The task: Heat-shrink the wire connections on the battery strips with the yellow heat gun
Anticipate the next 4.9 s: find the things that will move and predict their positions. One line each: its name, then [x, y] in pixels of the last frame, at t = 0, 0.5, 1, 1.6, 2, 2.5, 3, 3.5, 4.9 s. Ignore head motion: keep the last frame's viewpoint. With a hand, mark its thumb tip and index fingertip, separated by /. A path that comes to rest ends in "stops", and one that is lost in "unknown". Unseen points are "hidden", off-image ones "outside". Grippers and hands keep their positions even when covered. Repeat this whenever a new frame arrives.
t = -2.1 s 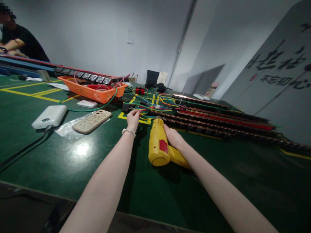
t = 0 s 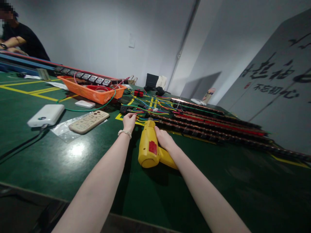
yellow heat gun: [150, 147] [136, 146] [142, 147] [149, 148] [138, 144] [151, 145] [160, 145] [158, 148] [139, 151]
right hand: [155, 125]/[153, 134] [142, 123]/[143, 134] unknown

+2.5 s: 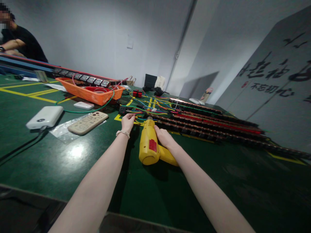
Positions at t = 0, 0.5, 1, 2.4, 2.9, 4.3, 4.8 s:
yellow heat gun: [150, 145] [158, 145] [157, 148] [138, 150] [151, 150] [138, 149] [150, 149]
right hand: [155, 124]/[154, 135] [163, 125]/[163, 136] [161, 126]/[161, 138] [142, 127]/[143, 139] [155, 128]/[155, 139] [141, 126]/[143, 137] [154, 127]/[154, 138]

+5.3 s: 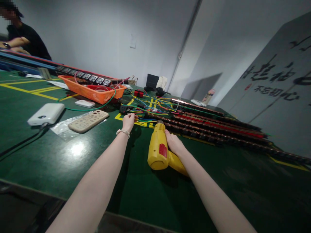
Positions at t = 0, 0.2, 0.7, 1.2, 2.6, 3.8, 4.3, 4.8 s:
yellow heat gun: [159, 150] [157, 150] [140, 150] [141, 149] [138, 149] [157, 149] [165, 151] [164, 152]
left hand: [134, 115]/[138, 118] [134, 115]/[138, 118] [134, 116]/[137, 118] [134, 116]/[137, 118] [132, 114]/[137, 117] [135, 115]/[138, 116] [139, 121]/[141, 119] [140, 122]/[144, 119]
right hand: [165, 129]/[163, 140] [161, 128]/[160, 139] [145, 126]/[144, 137] [145, 127]/[145, 137] [142, 126]/[142, 137] [163, 129]/[161, 139] [170, 132]/[167, 142] [169, 132]/[168, 143]

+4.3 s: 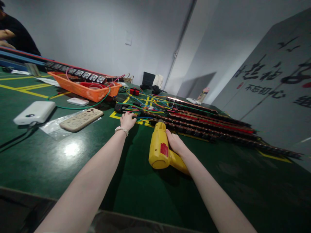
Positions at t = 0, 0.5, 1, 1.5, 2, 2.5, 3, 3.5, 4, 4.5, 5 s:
yellow heat gun: [160, 148] [160, 149] [160, 150] [160, 152] [152, 149] [137, 144] [136, 144] [156, 145] [156, 145] [145, 144] [134, 142]
left hand: [135, 119]/[137, 117] [135, 120]/[140, 117] [140, 123]/[146, 121] [137, 119]/[138, 117] [133, 114]/[136, 115] [133, 115]/[136, 116] [133, 115]/[136, 115] [133, 115]/[136, 115] [133, 115]/[136, 116] [132, 116]/[135, 116] [131, 113]/[135, 115]
right hand: [166, 129]/[163, 139] [165, 129]/[164, 140] [165, 130]/[163, 141] [164, 130]/[163, 140] [156, 128]/[156, 137] [143, 123]/[143, 133] [142, 123]/[143, 134] [162, 126]/[161, 136] [163, 124]/[161, 134] [151, 123]/[150, 132] [140, 119]/[140, 131]

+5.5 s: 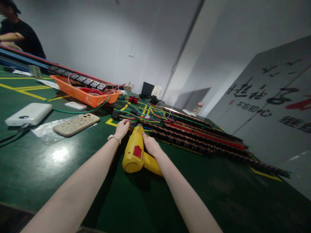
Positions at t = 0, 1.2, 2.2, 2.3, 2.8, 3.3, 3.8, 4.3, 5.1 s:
yellow heat gun: [135, 151] [146, 156] [134, 152] [138, 152] [152, 156] [151, 157] [152, 156] [152, 155] [144, 158]
right hand: [143, 132]/[142, 143] [153, 135]/[152, 144] [142, 132]/[141, 143] [146, 133]/[145, 144] [160, 136]/[158, 147] [160, 137]/[158, 146] [161, 137]/[159, 146] [160, 140]/[158, 141] [152, 138]/[151, 145]

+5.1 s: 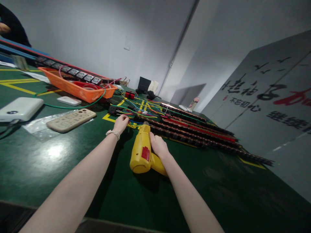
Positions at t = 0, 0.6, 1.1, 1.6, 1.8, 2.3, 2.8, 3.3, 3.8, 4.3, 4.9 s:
yellow heat gun: [142, 151] [129, 147] [136, 148] [142, 150] [142, 150] [142, 150] [141, 150] [129, 147] [131, 146] [150, 149] [139, 148]
right hand: [150, 132]/[149, 139] [138, 126]/[137, 135] unknown

